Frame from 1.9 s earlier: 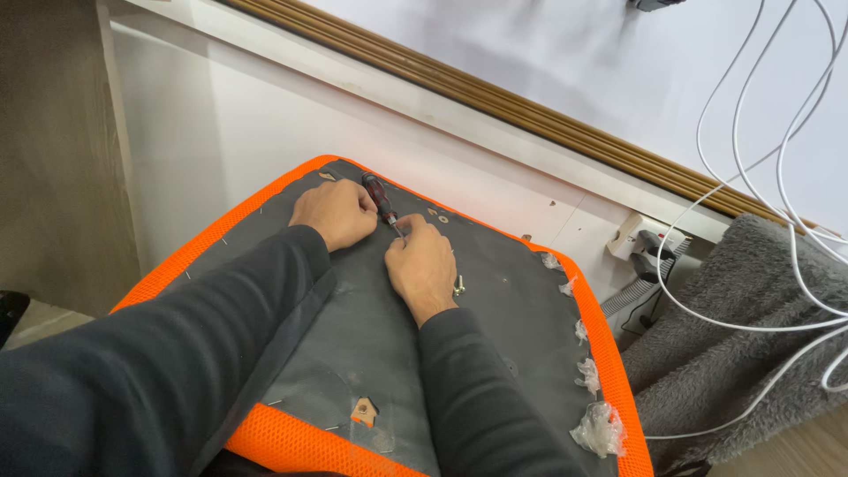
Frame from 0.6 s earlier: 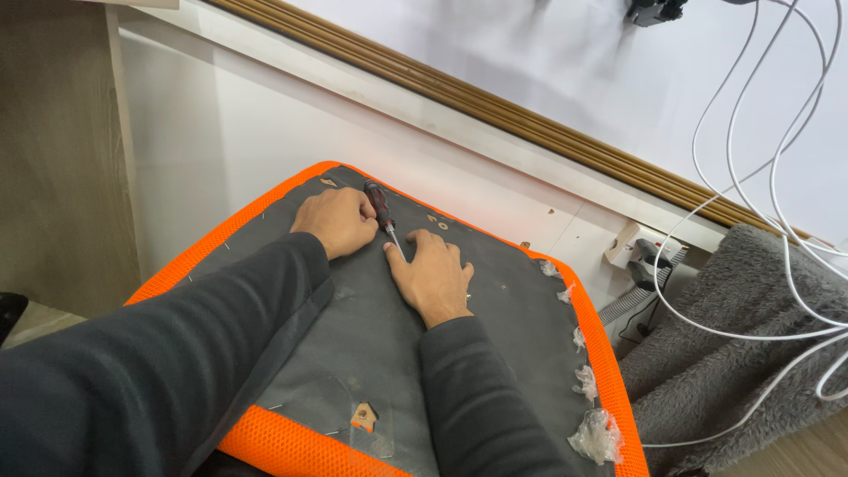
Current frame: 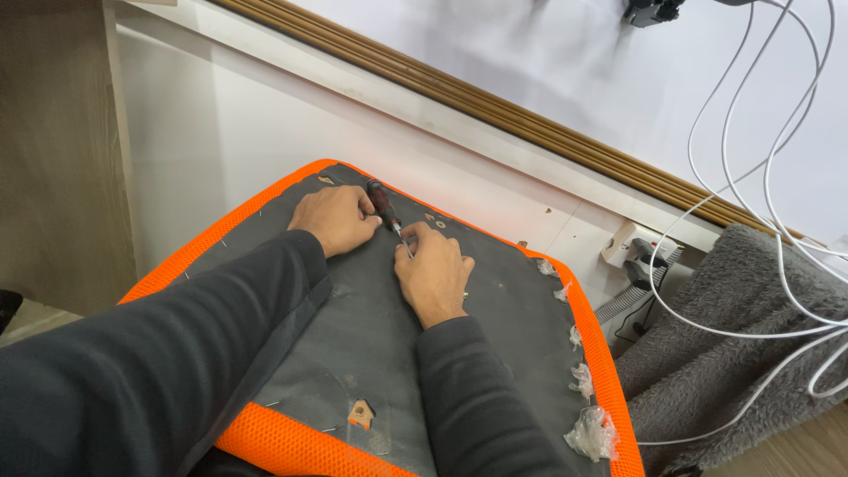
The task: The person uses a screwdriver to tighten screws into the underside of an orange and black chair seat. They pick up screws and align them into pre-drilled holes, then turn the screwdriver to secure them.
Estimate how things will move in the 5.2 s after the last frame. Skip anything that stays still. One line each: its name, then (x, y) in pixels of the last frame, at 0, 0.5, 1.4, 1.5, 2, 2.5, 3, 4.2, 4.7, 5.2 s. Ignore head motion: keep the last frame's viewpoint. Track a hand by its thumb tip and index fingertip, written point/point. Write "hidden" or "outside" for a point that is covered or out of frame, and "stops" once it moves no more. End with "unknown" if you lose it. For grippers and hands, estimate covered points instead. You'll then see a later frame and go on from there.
red and black screwdriver: (391, 217) (393, 219) (395, 220) (395, 221) (396, 222) (397, 221) (397, 221) (407, 219) stops

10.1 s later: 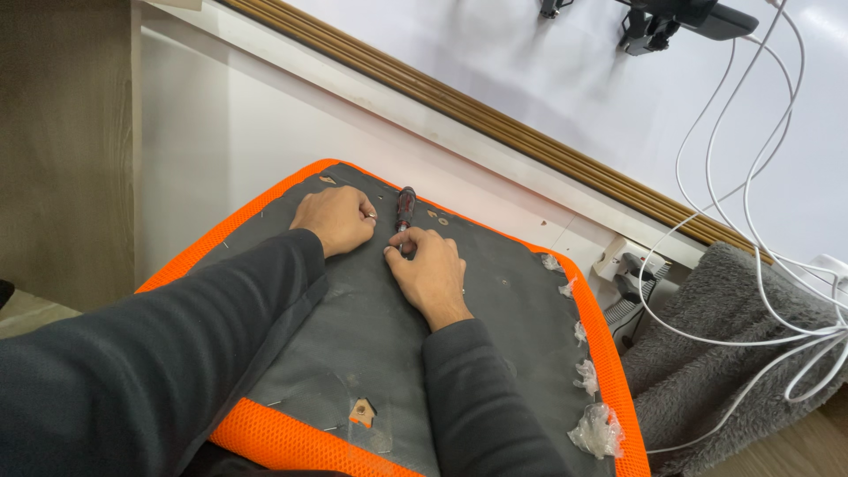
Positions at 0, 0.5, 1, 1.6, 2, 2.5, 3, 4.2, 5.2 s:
right hand: (388, 253)/(394, 246) (388, 253)/(393, 245) (386, 251)/(392, 246) (417, 246)/(414, 241) (428, 248)/(428, 245) (432, 251)/(434, 246) (428, 251)/(434, 246) (401, 256)/(414, 241) (438, 244)/(448, 233)

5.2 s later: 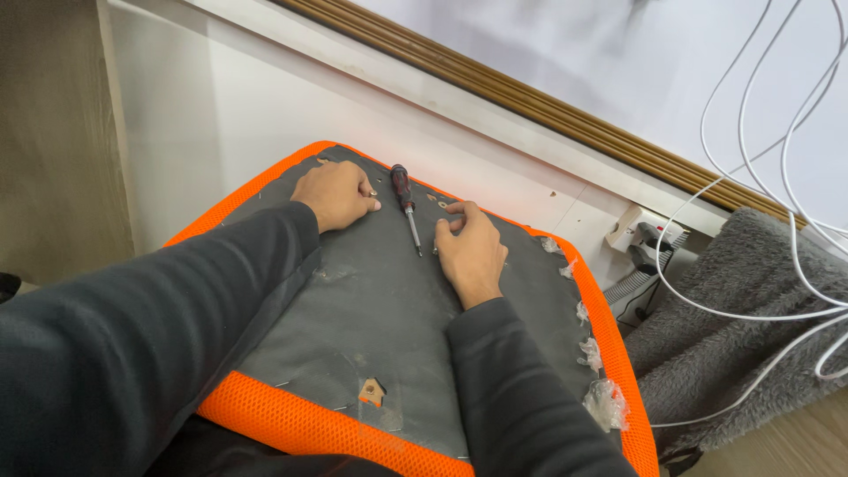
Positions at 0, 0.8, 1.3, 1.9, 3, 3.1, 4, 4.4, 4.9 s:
right hand: (441, 224)/(451, 213) (439, 227)/(446, 219) (433, 234)/(446, 232) (428, 245)/(436, 239) stops

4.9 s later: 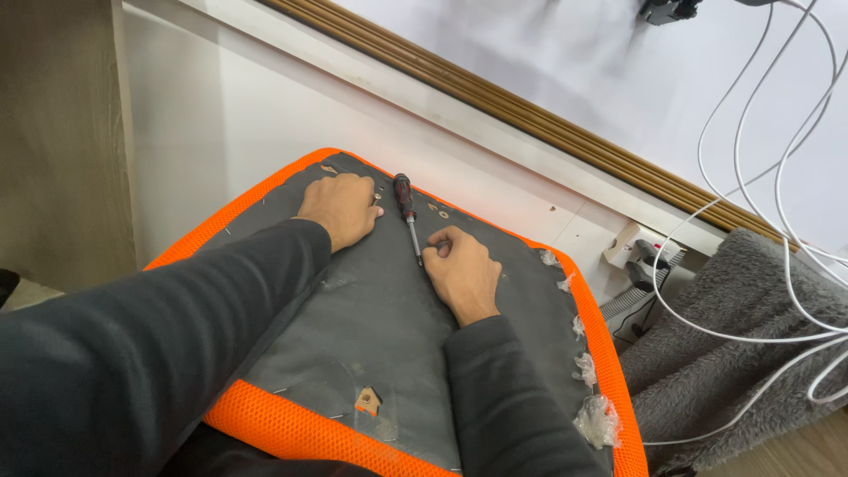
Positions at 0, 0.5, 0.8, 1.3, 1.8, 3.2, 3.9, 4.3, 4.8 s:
long silver bolt: (378, 196) (378, 196) (378, 196) (378, 196) (378, 196) (377, 199) (385, 182) (449, 235) (445, 246)
short silver screw: hidden hidden hidden hidden (432, 242) (463, 248) (535, 257) (513, 259) (508, 263)
left hand: (379, 211)/(364, 203) (377, 215)/(361, 215) (375, 212)/(361, 213) (375, 213)/(363, 214) (378, 212)/(363, 210) (370, 210)/(367, 211) (393, 196)/(376, 197) (438, 242)/(430, 237) (434, 246)/(427, 226)
right hand: (431, 252)/(434, 244) (430, 251)/(433, 245) (427, 252)/(431, 245) (426, 253)/(432, 245) (437, 248)/(438, 237) (473, 247)/(476, 245) (523, 248)/(530, 254) (504, 264)/(517, 256) (504, 272)/(514, 256)

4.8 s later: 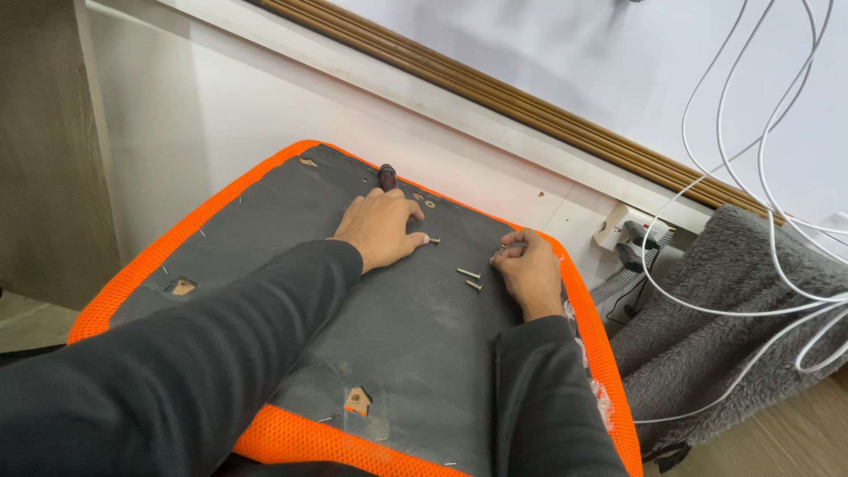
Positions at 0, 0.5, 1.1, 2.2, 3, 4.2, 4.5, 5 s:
red and black screwdriver: (387, 184) (394, 190) (400, 190) (394, 192) (391, 199) (376, 180) (363, 177) (348, 184)
long silver bolt: (431, 240) (392, 257) stops
left hand: (424, 240)/(416, 220) (395, 236)/(413, 217) (385, 230)/(405, 200) (396, 199)/(401, 192) (382, 201)/(390, 169) (370, 208)/(380, 167) stops

